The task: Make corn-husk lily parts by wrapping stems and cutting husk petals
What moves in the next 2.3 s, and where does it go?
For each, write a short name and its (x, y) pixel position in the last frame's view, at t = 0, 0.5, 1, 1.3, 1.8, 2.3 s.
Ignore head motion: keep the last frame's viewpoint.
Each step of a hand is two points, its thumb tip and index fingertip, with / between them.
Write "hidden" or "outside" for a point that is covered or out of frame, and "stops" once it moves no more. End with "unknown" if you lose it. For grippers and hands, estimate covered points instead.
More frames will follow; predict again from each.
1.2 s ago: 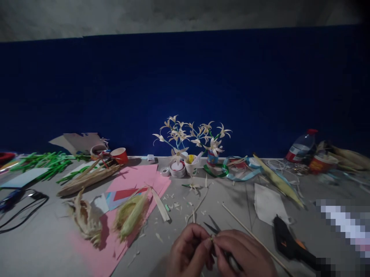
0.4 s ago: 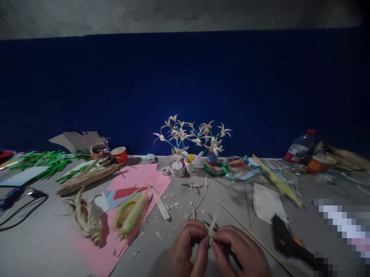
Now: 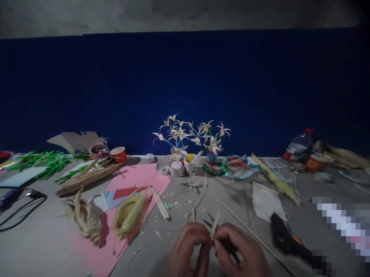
thin stem wrapped with pale corn-husk strip: (213, 230) (210, 235) (214, 242) (213, 241) (213, 243) (220, 248)
right hand: (219, 239)/(216, 250) (218, 244)/(217, 254) (222, 250)/(214, 253) (221, 247)/(219, 253) (222, 246)/(221, 255) (228, 246)/(227, 231)

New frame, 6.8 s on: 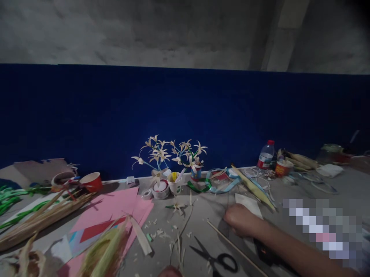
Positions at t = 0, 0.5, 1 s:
right hand: (227, 228)/(223, 222) (235, 239)/(231, 233) (229, 236)/(226, 232)

